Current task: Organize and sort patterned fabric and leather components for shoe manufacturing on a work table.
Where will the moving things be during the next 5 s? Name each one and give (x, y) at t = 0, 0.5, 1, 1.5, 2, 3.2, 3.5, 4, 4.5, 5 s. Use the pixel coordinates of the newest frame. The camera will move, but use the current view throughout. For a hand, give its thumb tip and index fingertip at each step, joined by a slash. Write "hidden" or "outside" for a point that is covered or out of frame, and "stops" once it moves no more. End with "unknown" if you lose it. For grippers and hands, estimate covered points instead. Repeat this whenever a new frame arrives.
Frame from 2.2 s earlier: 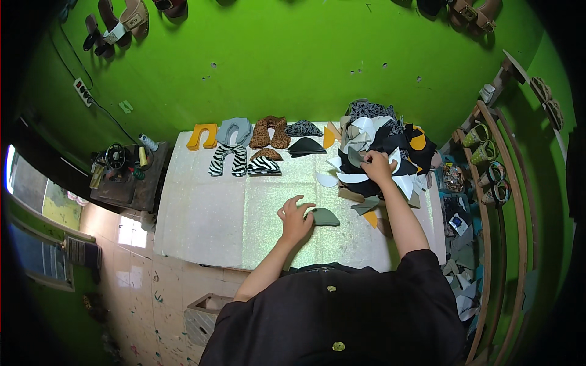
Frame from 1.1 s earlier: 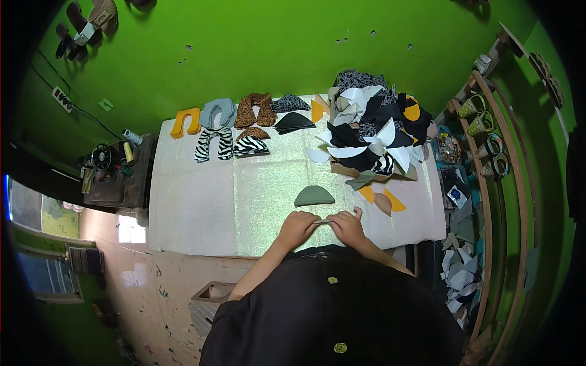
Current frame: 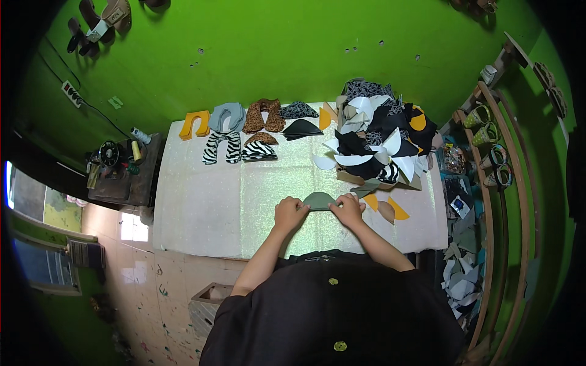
stack of olive green half-moon pieces: (319, 203) (318, 207) (318, 212) (322, 223) (316, 220) (261, 171) stops
white half-moon piece: (403, 167) (403, 167) (403, 167) (403, 167) (403, 167) (403, 167) (403, 167) (403, 167) (403, 167) (422, 159)
left hand: (308, 209)/(300, 205) (308, 218)/(307, 204) (312, 222)/(310, 204) (313, 229)/(311, 214) (311, 229)/(302, 214) (259, 176)/(247, 172) (256, 174)/(251, 170) (274, 188)/(275, 187) (327, 218)/(326, 209) (326, 208)/(323, 197)
right hand: (330, 208)/(336, 201) (326, 218)/(327, 200) (329, 221)/(328, 203) (332, 227)/(330, 212) (328, 226)/(330, 207) (272, 180)/(280, 171) (272, 184)/(270, 175) (304, 202)/(306, 188) (401, 191)/(408, 189) (427, 170)/(427, 170)

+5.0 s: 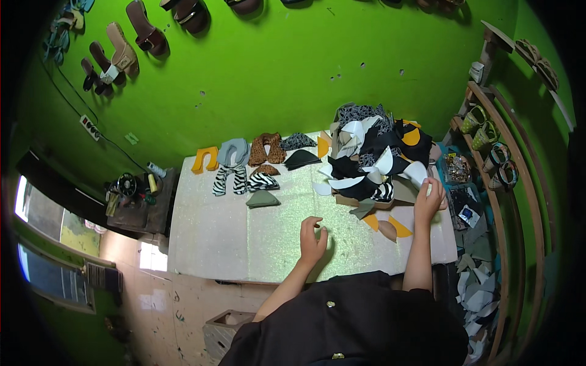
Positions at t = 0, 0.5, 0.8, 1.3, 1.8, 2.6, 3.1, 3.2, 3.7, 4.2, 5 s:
white half-moon piece: (415, 172) (336, 235) (336, 240) (339, 244) (339, 244) hidden hidden hidden hidden hidden hidden
white half-moon piece: (384, 162) (384, 162) (384, 162) (383, 160) (336, 221) (334, 243) (333, 244) (333, 244) (339, 244) hidden hidden
white half-moon piece: (346, 182) (346, 182) (346, 182) (346, 182) (346, 182) (346, 182) (346, 182) (346, 182) (339, 181) (330, 225) (336, 242)
left hand: (325, 230)/(321, 220) (328, 242)/(326, 233) (321, 246)/(320, 232) (335, 252)/(334, 240) (331, 227)/(332, 225) (323, 247)/(319, 238) (324, 249)/(327, 241) (325, 251)/(330, 244) (325, 239)/(328, 232) (324, 228)/(329, 229) (326, 249)/(319, 251)
right hand: (424, 183)/(424, 183) (350, 240)/(351, 236) (354, 214)/(354, 203) (381, 177)/(381, 173) (341, 233)/(340, 222) (344, 246)/(346, 238) (344, 248)/(342, 243) (343, 247)/(341, 244) (350, 185)/(350, 181) (327, 239)/(328, 232) (348, 245)/(353, 247)

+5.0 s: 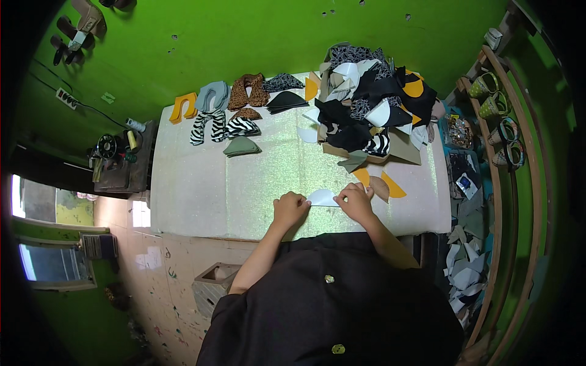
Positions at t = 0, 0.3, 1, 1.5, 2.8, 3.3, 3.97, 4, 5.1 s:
white half-moon piece: (378, 113) (378, 113) (378, 113) (375, 120) (321, 196) (317, 187) (318, 199) stops
white half-moon piece: (308, 135) (308, 135) (308, 135) (308, 135) (308, 135) (308, 135) (308, 135) (308, 135) (288, 141)
left hand: (311, 204)/(304, 205) (310, 204)/(303, 206) (313, 207)/(318, 196) (307, 192)/(307, 182) (308, 200)/(304, 192) (305, 193)/(304, 203) (309, 205)/(302, 205) (308, 204)/(301, 204) (291, 140)/(288, 139)
right hand: (335, 201)/(341, 203) (334, 201)/(340, 203) (341, 177)/(340, 171) (381, 124)/(385, 119) (335, 201)/(336, 193) (330, 194)/(332, 185) (336, 203)/(334, 202) (336, 203)/(334, 201) (344, 198)/(342, 191)

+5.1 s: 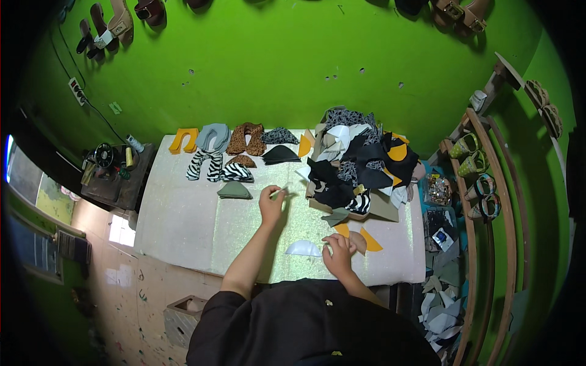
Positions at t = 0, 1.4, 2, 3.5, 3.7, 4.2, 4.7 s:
white half-moon piece: (279, 192) (303, 246) (299, 248) hidden hidden hidden hidden
white half-moon piece: (303, 172) (303, 172) (300, 170) (303, 247) hidden hidden hidden
left hand: (281, 191)/(279, 190) (295, 250)/(291, 237) (302, 173)/(301, 177) (296, 253)/(292, 242) (299, 254)/(295, 243) (298, 249)/(299, 241) (299, 252)/(300, 242)
right hand: (325, 249)/(324, 242) (317, 253)/(320, 253) (316, 250)/(316, 239) (311, 255)/(316, 244) (309, 256)/(312, 249) (314, 251)/(310, 242) (310, 250)/(308, 242)

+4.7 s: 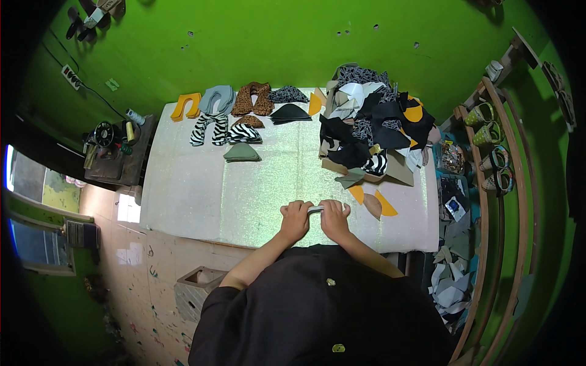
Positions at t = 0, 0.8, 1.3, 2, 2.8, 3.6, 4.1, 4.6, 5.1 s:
white half-moon piece: hidden hidden (352, 87) (361, 79) (312, 193) (312, 206) hidden hidden hidden
left hand: (311, 215)/(312, 206) (314, 217)/(317, 202) (313, 220)/(319, 204) (312, 218)/(314, 203) (301, 197)/(303, 191) (300, 210)/(297, 198) (307, 217)/(304, 207) (309, 210)/(310, 201) (306, 209)/(303, 199)
right hand: (322, 213)/(321, 205) (319, 214)/(321, 201) (342, 135)/(341, 128) (371, 92)/(375, 90) (321, 193)/(319, 189) (324, 211)/(326, 199) (319, 216)/(321, 206) (317, 211)/(316, 198) (319, 208)/(321, 199)

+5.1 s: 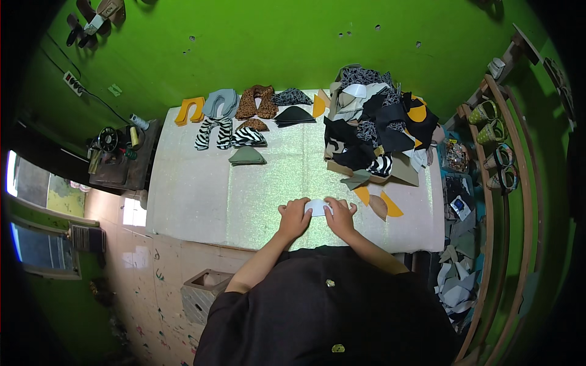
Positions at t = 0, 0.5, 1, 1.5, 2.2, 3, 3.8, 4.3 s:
white half-moon piece: (355, 91) (355, 91) (355, 91) (353, 90) (315, 195) (315, 208) stops
left hand: (311, 211)/(308, 202) (312, 216)/(313, 201) (310, 216)/(306, 200) (304, 209)/(298, 198) (307, 200)/(304, 200) (303, 210)/(299, 206) (297, 207)/(299, 195) (281, 199)/(280, 190)
right hand: (325, 210)/(326, 201) (324, 204)/(320, 197) (365, 95)/(366, 88) (362, 95)/(365, 92) (328, 196)/(329, 198) (326, 212)/(331, 213) (353, 120)/(351, 108) (364, 103)/(363, 105)

